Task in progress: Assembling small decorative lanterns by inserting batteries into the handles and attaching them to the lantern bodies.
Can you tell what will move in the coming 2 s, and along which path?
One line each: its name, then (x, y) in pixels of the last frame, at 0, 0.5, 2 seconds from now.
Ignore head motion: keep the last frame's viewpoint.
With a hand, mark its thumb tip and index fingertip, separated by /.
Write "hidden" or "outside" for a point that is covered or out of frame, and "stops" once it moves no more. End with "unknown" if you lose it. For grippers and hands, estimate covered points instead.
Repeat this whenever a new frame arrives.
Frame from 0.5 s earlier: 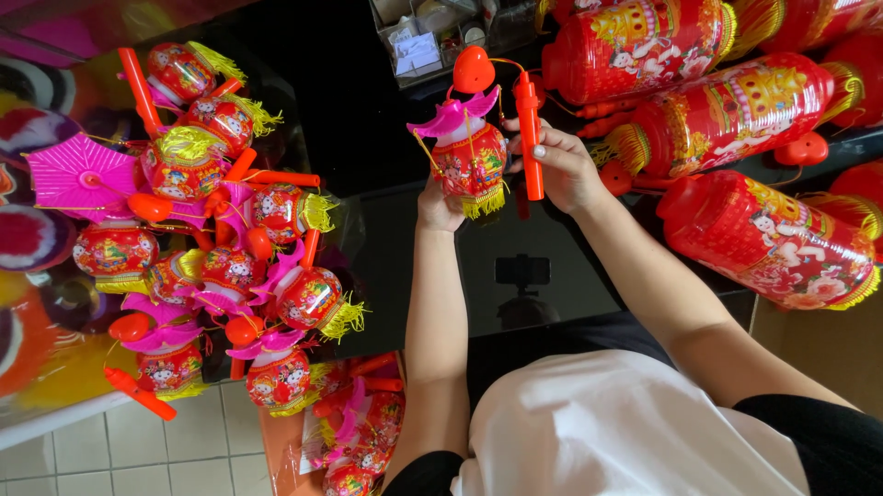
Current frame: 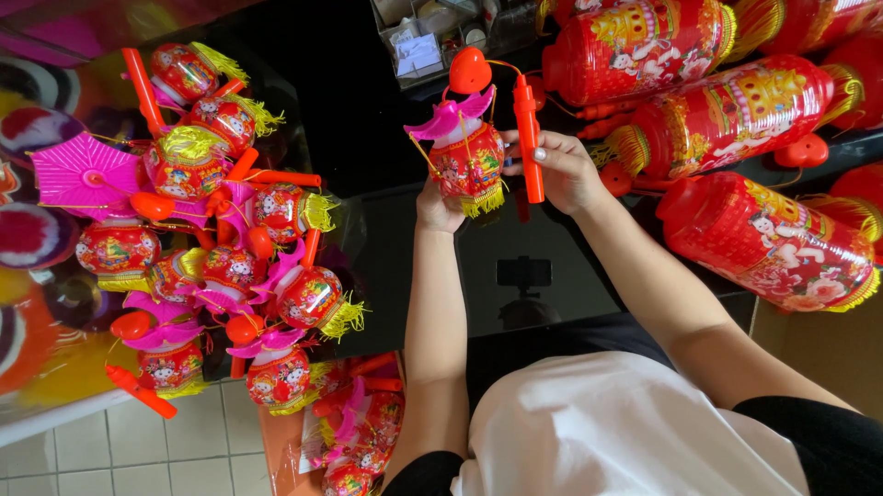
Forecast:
small red lantern with pink roof and handle: (468, 154) (468, 153) (461, 293)
left hand: (445, 176)/(459, 136) (444, 167)/(457, 149) (475, 309)/(440, 276)
right hand: (532, 153)/(516, 157) (526, 146)/(515, 151) (487, 269)/(480, 279)

